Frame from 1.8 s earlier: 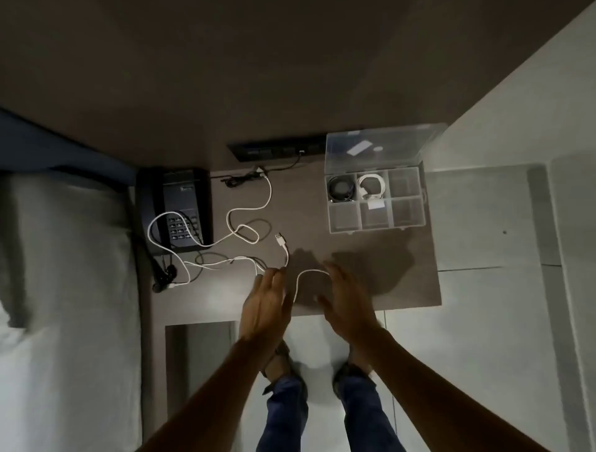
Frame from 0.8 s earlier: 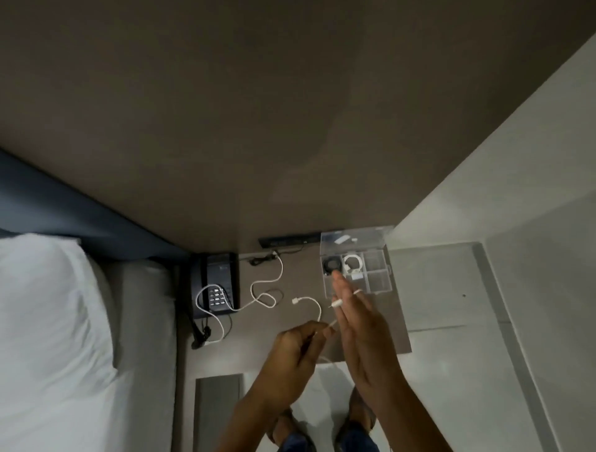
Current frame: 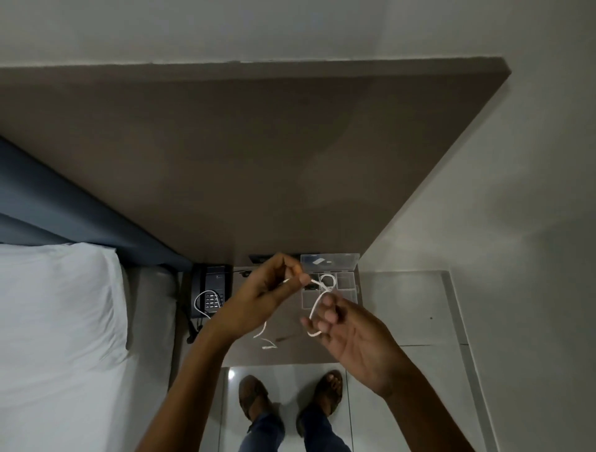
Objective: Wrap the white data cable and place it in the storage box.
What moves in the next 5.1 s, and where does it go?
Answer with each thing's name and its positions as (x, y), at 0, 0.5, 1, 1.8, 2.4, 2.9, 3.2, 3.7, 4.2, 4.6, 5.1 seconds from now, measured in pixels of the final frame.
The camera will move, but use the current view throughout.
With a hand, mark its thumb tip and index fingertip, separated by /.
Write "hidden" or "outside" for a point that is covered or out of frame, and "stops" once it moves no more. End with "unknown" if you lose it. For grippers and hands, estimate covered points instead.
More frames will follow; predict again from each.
white data cable: (317, 298) (307, 273) (288, 277) (287, 292) (300, 265) (290, 292) (295, 301) (302, 262) (282, 294) (284, 307) (272, 304)
left hand: (296, 279)/(296, 280) (298, 296)/(294, 309) (279, 245)/(275, 255) (277, 272)/(274, 290) (278, 278)/(285, 302) (280, 284)/(273, 298) (265, 256)/(258, 265) (291, 314)/(296, 327) (271, 289)/(273, 285) (265, 285)/(272, 264) (268, 270)/(273, 263)
right hand: (332, 295)/(320, 305) (324, 258)/(309, 236) (295, 276)/(273, 283) (292, 273)/(275, 271) (309, 247)/(295, 231) (294, 278)/(277, 277) (297, 283)/(268, 295) (314, 243)/(293, 229) (285, 278)/(266, 285) (278, 287)/(263, 314) (276, 279)/(279, 315)

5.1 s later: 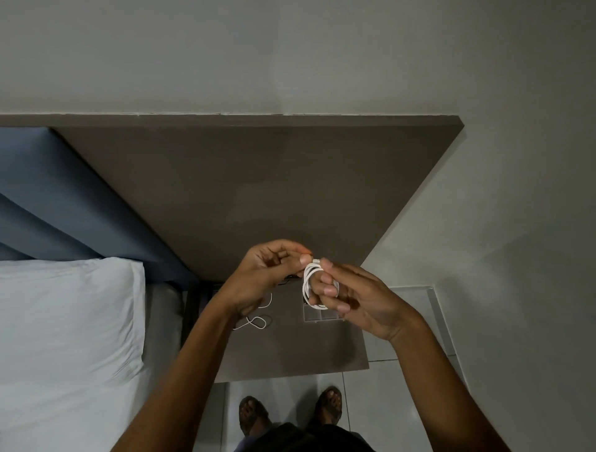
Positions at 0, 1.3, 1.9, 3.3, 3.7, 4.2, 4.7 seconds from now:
white data cable: (314, 282) (309, 276) (296, 283) (345, 304) (343, 295) stops
left hand: (308, 259)/(311, 255) (306, 266)/(315, 266) (289, 276)/(298, 274) (342, 301)/(346, 299) (341, 291)/(338, 292) (344, 293)/(341, 292) (340, 298)/(339, 296)
right hand: (318, 262)/(321, 288) (319, 252)/(303, 267) (306, 259)/(289, 274) (355, 296)/(351, 296) (351, 293)/(351, 291) (353, 299)/(354, 299) (349, 294)/(353, 293)

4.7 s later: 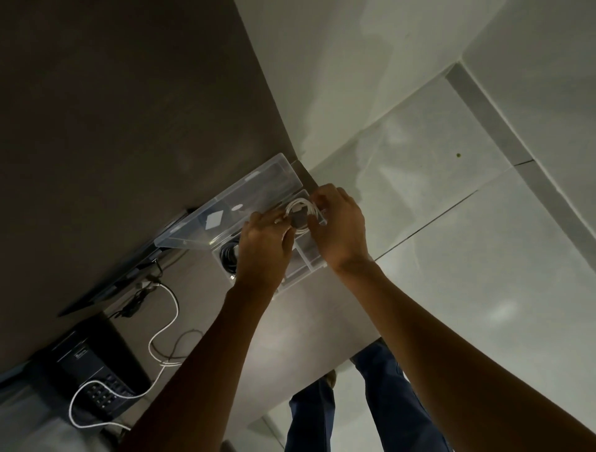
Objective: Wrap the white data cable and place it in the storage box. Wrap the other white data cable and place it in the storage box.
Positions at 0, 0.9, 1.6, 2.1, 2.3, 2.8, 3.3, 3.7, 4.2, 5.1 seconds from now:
white data cable: (155, 380) (155, 380) (155, 380) (172, 366) (178, 357) (191, 344) (147, 379) outside hidden hidden
left hand: (290, 227)/(287, 220) (279, 259)/(273, 244) (159, 410)/(152, 364) (160, 401)/(168, 383) (157, 395)/(160, 379) (184, 380)/(171, 351) outside unknown
right hand: (305, 207)/(313, 197) (287, 240)/(309, 203) (209, 372)/(207, 338) (192, 338)/(153, 319) (187, 334)/(172, 328) (194, 340)/(192, 331) outside unknown

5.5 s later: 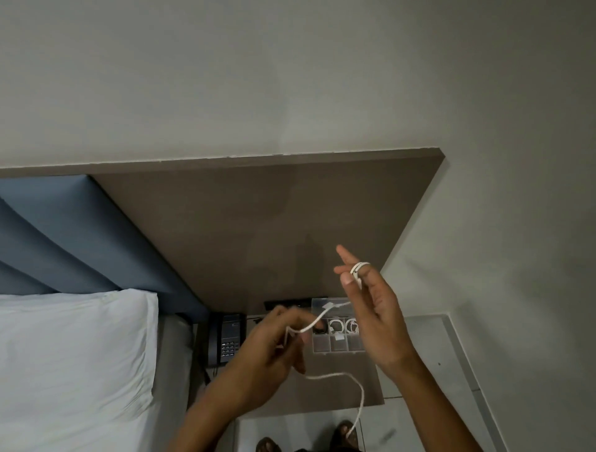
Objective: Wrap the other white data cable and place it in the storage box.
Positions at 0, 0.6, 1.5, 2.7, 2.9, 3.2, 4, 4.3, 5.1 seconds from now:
white data cable: (326, 310) (330, 319) (318, 302) (302, 311) (300, 308) (315, 274) (298, 306) (296, 304) (307, 294)
left hand: (300, 333)/(320, 328) (296, 284)/(289, 300) (311, 279)/(304, 295) (300, 281)/(292, 289) (303, 267)/(297, 281) (314, 299)/(325, 310) (291, 291)/(292, 276) (289, 287)/(281, 269) (311, 307)/(318, 288)
right hand: (344, 278)/(333, 262) (335, 302)/(322, 296) (322, 293)/(301, 297) (305, 306)/(290, 329) (310, 283)/(306, 307) (328, 254)/(323, 263) (302, 287)/(280, 299) (297, 287)/(282, 283) (309, 288)/(299, 283)

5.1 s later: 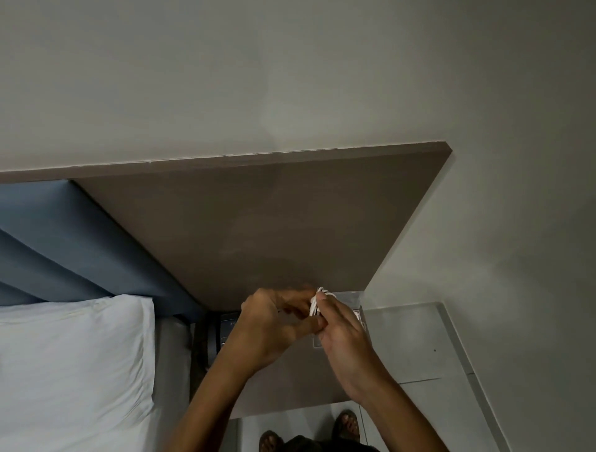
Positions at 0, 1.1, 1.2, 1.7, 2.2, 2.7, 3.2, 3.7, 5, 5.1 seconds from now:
white data cable: (318, 303) (285, 314) (283, 316) (316, 315) (380, 311) (364, 329) (358, 330) (356, 333) stops
left hand: (321, 316)/(328, 296) (285, 306)/(293, 303) (283, 307)/(292, 305) (302, 316)/(316, 321) (374, 320)/(380, 319) (358, 332)/(363, 337) (350, 332)/(354, 334) (348, 330)/(349, 335) (351, 330)/(354, 323) (351, 330)/(355, 323)
right hand: (318, 295)/(305, 288) (290, 306)/(279, 298) (285, 307)/(276, 299) (310, 312)/(305, 308) (381, 312)/(369, 322) (364, 332)/(359, 334) (357, 332)/(359, 331) (365, 335)/(368, 331) (359, 336)/(362, 326) (360, 337)/(361, 327)

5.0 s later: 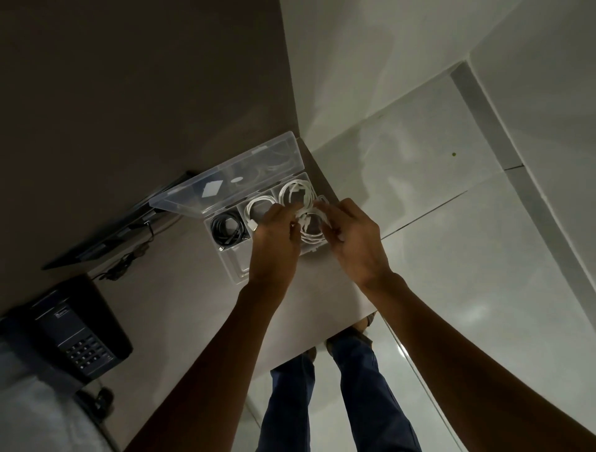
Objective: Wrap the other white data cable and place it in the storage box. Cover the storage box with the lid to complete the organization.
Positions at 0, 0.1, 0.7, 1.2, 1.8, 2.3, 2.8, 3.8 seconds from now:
clear plastic storage box with hinged lid: (256, 205) (256, 205) (256, 205) (256, 205) (256, 205) (257, 206) (267, 221) (263, 220)
left hand: (296, 222)/(299, 203) (297, 223)/(301, 204) (294, 239)/(296, 227) (299, 236)/(298, 220) (300, 235)/(298, 216) (241, 207)/(211, 181) (274, 277)/(277, 261) (253, 269)/(252, 243)
right hand: (319, 225)/(320, 201) (321, 225)/(318, 204) (321, 213)/(325, 211) (316, 213)/(328, 207) (315, 206)/(328, 204) (320, 206)/(323, 189) (330, 205)/(331, 194) (315, 248)/(305, 212)

